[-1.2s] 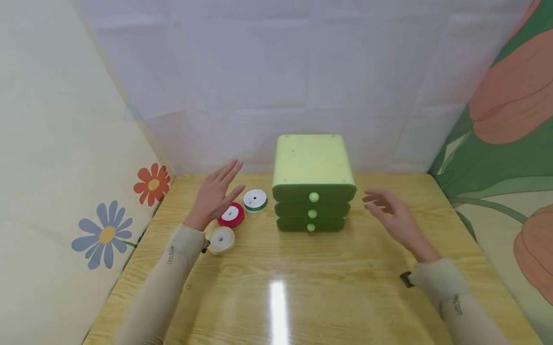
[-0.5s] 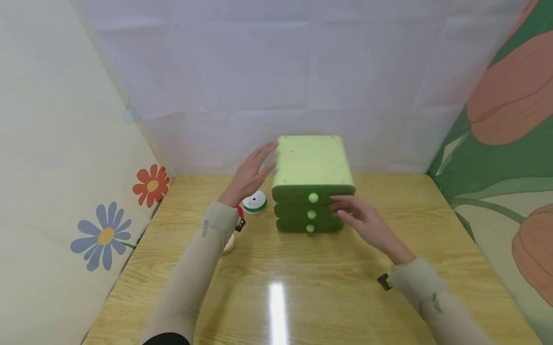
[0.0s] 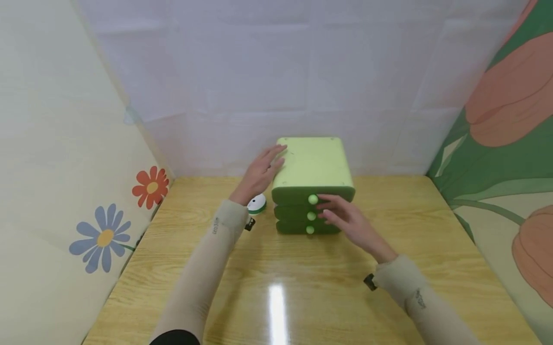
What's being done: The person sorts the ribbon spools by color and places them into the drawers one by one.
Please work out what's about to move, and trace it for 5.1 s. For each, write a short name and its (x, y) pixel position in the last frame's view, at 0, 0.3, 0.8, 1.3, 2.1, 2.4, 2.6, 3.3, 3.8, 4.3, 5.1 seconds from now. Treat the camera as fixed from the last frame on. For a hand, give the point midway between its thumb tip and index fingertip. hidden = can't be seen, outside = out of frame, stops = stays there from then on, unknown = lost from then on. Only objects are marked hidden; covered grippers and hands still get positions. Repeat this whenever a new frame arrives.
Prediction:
green top drawer with round knob: (313, 196) (313, 196) (313, 196) (312, 197) (312, 198) (313, 201) (314, 202) (313, 207) (314, 212) (315, 215) (315, 220)
right hand: (311, 205) (308, 203) (302, 201) (301, 200) (301, 203) (302, 205) (302, 207) (302, 217) (303, 224) (303, 230) (305, 238)

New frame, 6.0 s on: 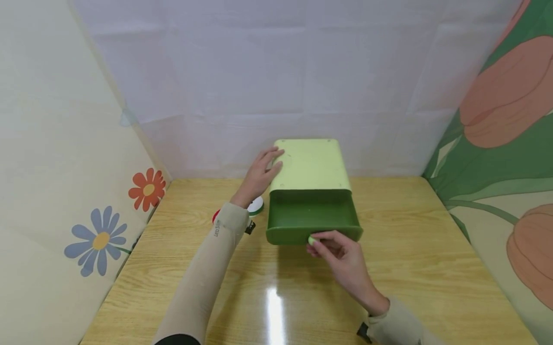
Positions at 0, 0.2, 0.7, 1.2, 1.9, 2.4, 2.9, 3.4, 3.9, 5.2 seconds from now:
green ribbon spool: (255, 205) (255, 205) (255, 205) (255, 205) (255, 205) (253, 202) (253, 190) (252, 181) (254, 178) (293, 202)

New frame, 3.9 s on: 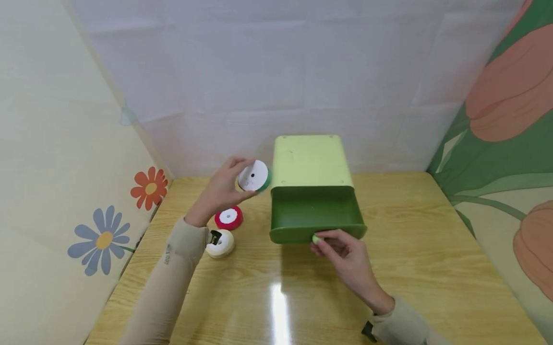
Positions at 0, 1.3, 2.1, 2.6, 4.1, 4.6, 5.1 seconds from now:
green ribbon spool: (254, 177) (293, 201) (305, 212) (303, 207) stops
left hand: (247, 178) (285, 203) (298, 214) (298, 209) (272, 160) stops

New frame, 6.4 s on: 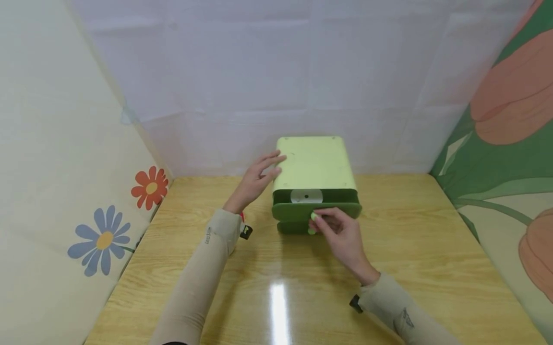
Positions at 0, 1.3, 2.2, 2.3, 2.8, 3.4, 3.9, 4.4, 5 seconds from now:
green top drawer with round knob: (316, 208) (316, 201) (315, 198) stops
right hand: (304, 217) (303, 206) (303, 202) (302, 201) (302, 200) (302, 201) (304, 201) (311, 213) (301, 220)

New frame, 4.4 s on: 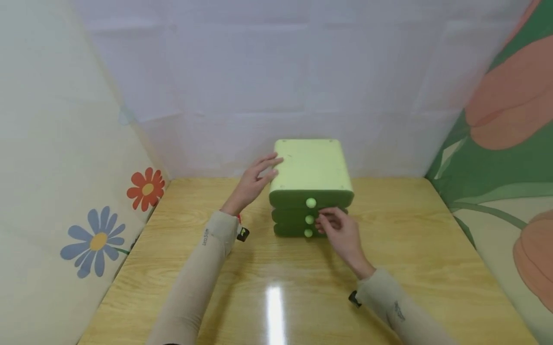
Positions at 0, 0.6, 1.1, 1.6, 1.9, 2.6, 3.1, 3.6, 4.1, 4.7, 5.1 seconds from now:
green middle drawer with round knob: (309, 217) (309, 217) (309, 217) (310, 218) (310, 220) (310, 222) (311, 223) (312, 226) (312, 230) stops
right hand: (309, 215) (299, 223) (298, 221) (299, 223) (299, 224) (298, 227) (298, 230) (300, 234) (301, 241) (301, 246) (301, 249)

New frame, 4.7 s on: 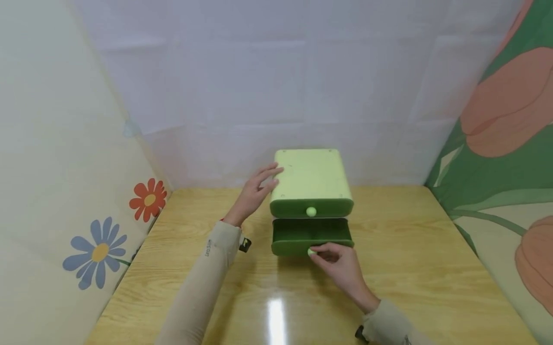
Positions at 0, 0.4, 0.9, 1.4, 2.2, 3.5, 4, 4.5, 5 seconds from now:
red ribbon spool: hidden hidden hidden hidden (226, 227) (229, 227) (234, 220) (248, 222) (266, 229)
left hand: (271, 174) (270, 175) (271, 174) (270, 174) (262, 176) (227, 224) (232, 219) (247, 222) (265, 229)

